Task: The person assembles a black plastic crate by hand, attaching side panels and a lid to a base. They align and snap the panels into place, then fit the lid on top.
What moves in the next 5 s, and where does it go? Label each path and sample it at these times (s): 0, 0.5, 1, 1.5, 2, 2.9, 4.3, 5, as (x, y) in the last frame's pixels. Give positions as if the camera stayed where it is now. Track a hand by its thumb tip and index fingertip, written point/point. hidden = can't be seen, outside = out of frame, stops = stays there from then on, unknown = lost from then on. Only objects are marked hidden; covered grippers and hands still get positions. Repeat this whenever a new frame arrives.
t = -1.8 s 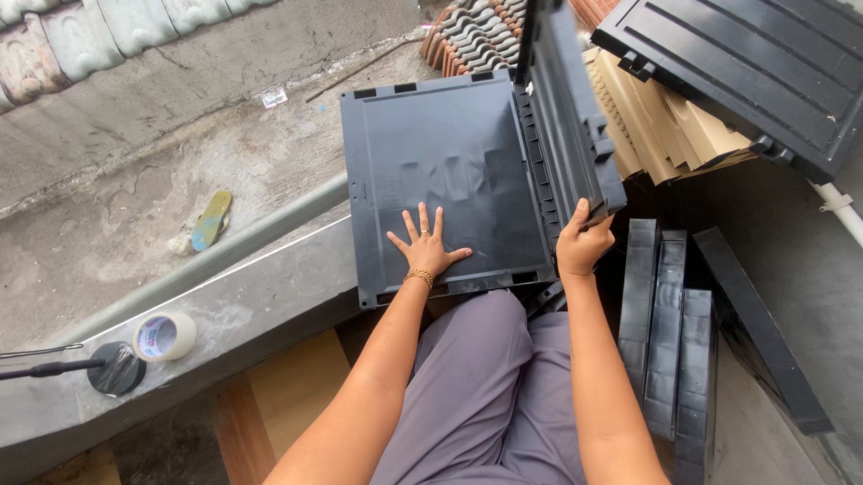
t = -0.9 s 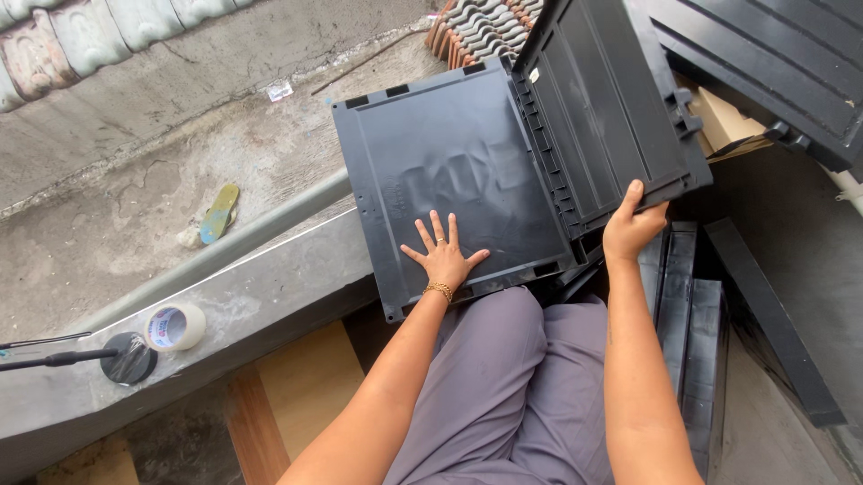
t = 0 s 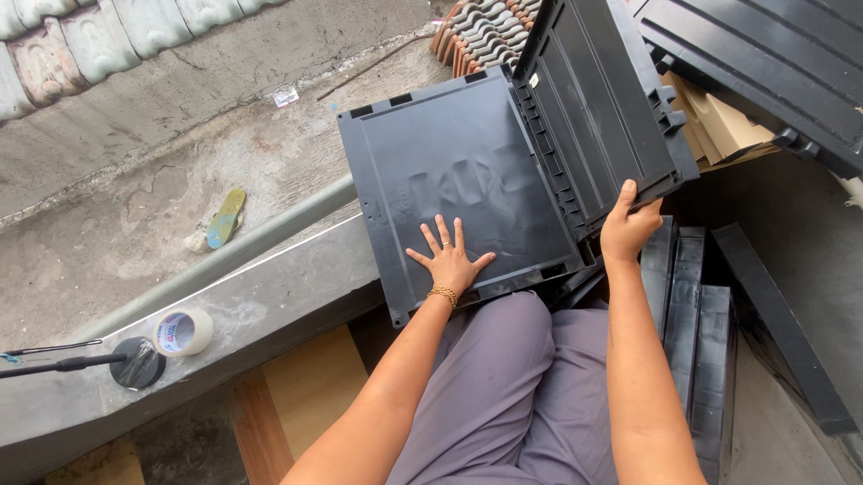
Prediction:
black ribbed crate panel with white sticker: (597, 108) (592, 108) (588, 109) (593, 102) (597, 97) (581, 100) (581, 112) (578, 109)
black crate base panel with embossed logo: (458, 191) (459, 189) (458, 192) (451, 192) (449, 189) (450, 193) (441, 203) (437, 201)
left hand: (495, 256)/(456, 220) (495, 255)/(456, 219) (553, 243)/(551, 188) (549, 257)/(561, 192) (547, 257)/(558, 192) (541, 232)/(532, 171) (515, 214)/(522, 142) (515, 216)/(511, 142)
right hand: (629, 182)/(632, 187) (624, 184)/(629, 188) (621, 185)/(626, 185) (623, 181)/(625, 181) (627, 180)/(628, 183) (611, 188)/(611, 199) (609, 204)/(608, 213) (603, 201)/(603, 215)

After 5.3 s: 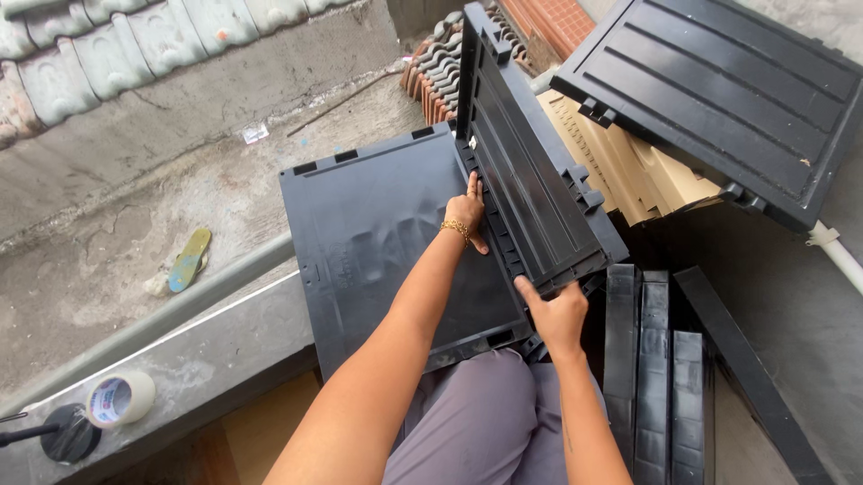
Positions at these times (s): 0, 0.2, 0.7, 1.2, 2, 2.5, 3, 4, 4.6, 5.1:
left hand: (480, 258)/(476, 180) (481, 257)/(476, 179) (480, 258)/(477, 179) (480, 252)/(480, 175) (459, 287)/(444, 245) (447, 309)/(421, 257) (449, 305)/(422, 256) (445, 298)/(421, 256) (437, 352)/(428, 276) (438, 352)/(430, 279)
right hand: (524, 283)/(545, 274) (520, 286)/(534, 285) (517, 287)/(527, 290) (517, 285)/(528, 286) (520, 276)/(537, 272) (519, 301)/(536, 289) (498, 324)/(527, 292) (505, 318)/(528, 289) stops

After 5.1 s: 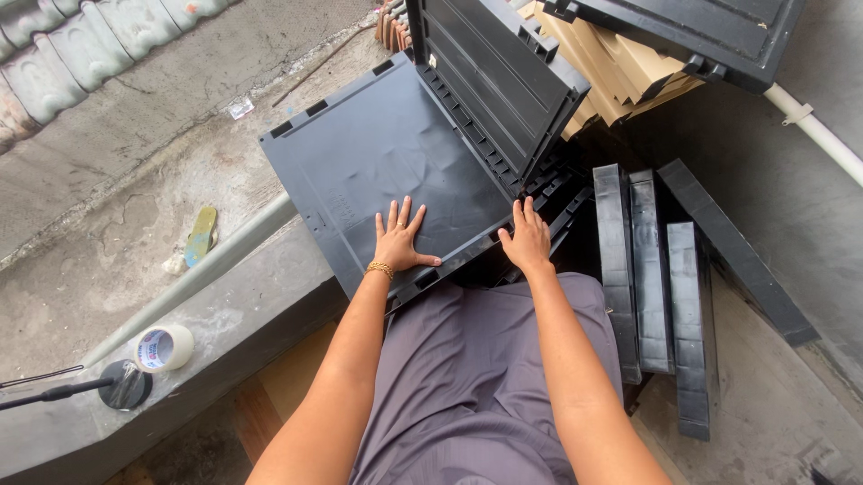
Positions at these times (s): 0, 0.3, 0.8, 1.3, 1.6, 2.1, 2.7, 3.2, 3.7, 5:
black ribbed crate panel with white sticker: (489, 78) (489, 78) (490, 77) (461, 62) (465, 60) (440, 141) stops
black ribbed crate panel with two clips: (674, 16) (674, 16) (674, 16) (674, 16) (674, 16) (674, 16) outside (669, 6) (711, 11) (405, 185)
right hand: (501, 232)/(518, 201) (535, 219)/(536, 213) (504, 182)/(522, 179) (509, 181)/(521, 182) (507, 182)/(521, 182) (597, 165)/(594, 166) (768, 81)/(730, 88) (754, 85)/(734, 74) (795, 114)/(773, 91) (507, 211)/(509, 207)

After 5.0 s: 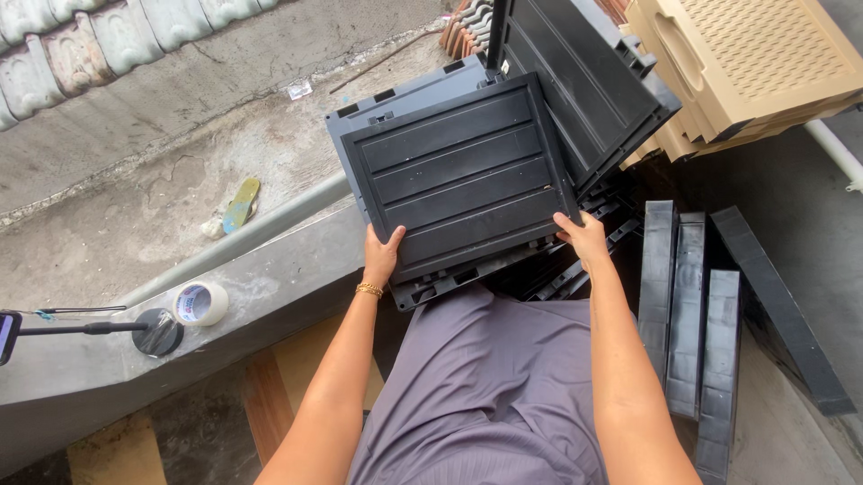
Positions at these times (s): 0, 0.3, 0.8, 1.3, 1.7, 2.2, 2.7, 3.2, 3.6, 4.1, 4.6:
black ribbed crate panel with two clips: (461, 175) (453, 175) (469, 177) (471, 183) (507, 214) (507, 213) (506, 212) (497, 199) (502, 202) stops
left hand: (401, 227)/(384, 219) (395, 232)/(378, 225) (398, 244)/(383, 241) (394, 258)/(383, 255) (402, 269)/(385, 257) (407, 273)/(390, 264) (408, 270)/(390, 265) stops
right hand: (558, 214)/(559, 212) (554, 217)/(560, 221) (554, 230)/(565, 216) (561, 234)/(574, 207) (568, 237)/(576, 210) (565, 237)/(578, 211) (567, 240)/(579, 216) (568, 241)/(579, 219) (566, 232)/(578, 211) (563, 236)/(573, 214) (557, 238)/(574, 216)

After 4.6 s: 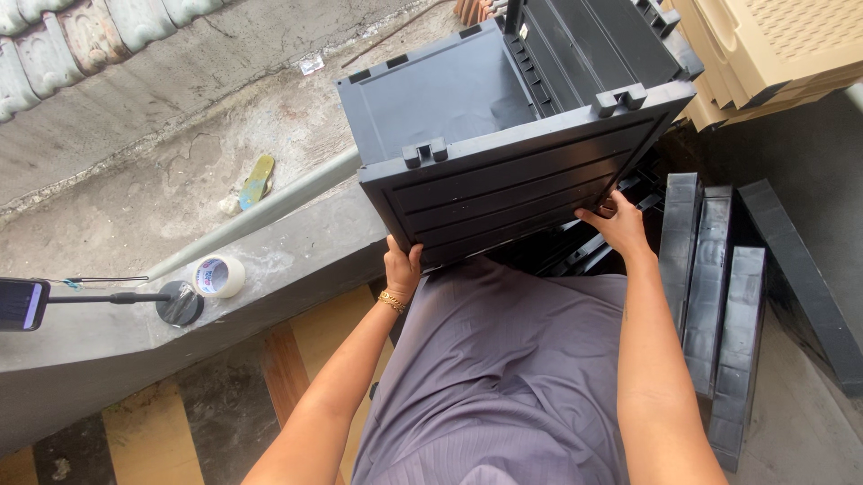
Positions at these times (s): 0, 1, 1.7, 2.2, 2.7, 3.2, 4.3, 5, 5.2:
black ribbed crate panel with two clips: (519, 182) (511, 188) (523, 187) (526, 189) (540, 170) (522, 175) (531, 182) (568, 132) (560, 143)
left hand: (421, 242)/(404, 238) (420, 240)/(402, 237) (425, 248)/(406, 241) (428, 254)/(408, 243) (436, 240)/(416, 234) (426, 242)/(407, 236) (432, 243)/(414, 229) (440, 232)/(395, 202) (426, 224)/(362, 192)
right hand: (576, 216)/(595, 193) (578, 217)/(597, 196) (578, 213)/(598, 188) (582, 209)/(596, 189) (611, 192)/(609, 167) (603, 205)/(600, 180) (598, 198)/(607, 174) (684, 122)/(761, 91) (630, 133)/(747, 82)

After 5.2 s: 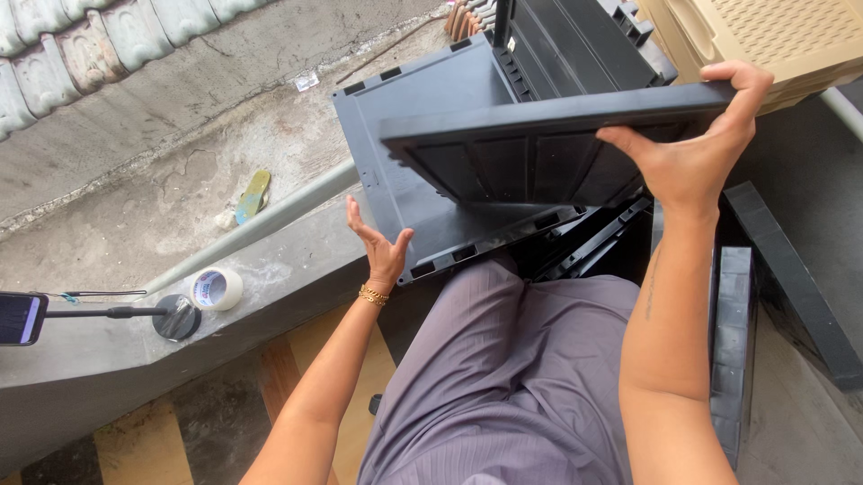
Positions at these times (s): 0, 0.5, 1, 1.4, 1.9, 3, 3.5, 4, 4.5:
black ribbed crate panel with two clips: (539, 148) (497, 152) (511, 161) (508, 183) (509, 188) (516, 204) (517, 202) (519, 193) (526, 186)
left hand: (415, 231)/(352, 202) (477, 171)/(428, 126) (394, 177)/(377, 190) (397, 221)/(395, 224) (401, 233)/(402, 239) (404, 244)/(404, 251) (404, 245)/(403, 252) (413, 253)/(411, 254) (409, 246)/(408, 243)
right hand: (605, 137)/(709, 86) (516, 144)/(585, 43) (678, 138)/(713, 131) (578, 179)/(593, 161) (578, 183)/(601, 163) (585, 197)/(622, 166) (592, 192)/(620, 165) (616, 175)/(622, 149) (629, 164)/(613, 148)

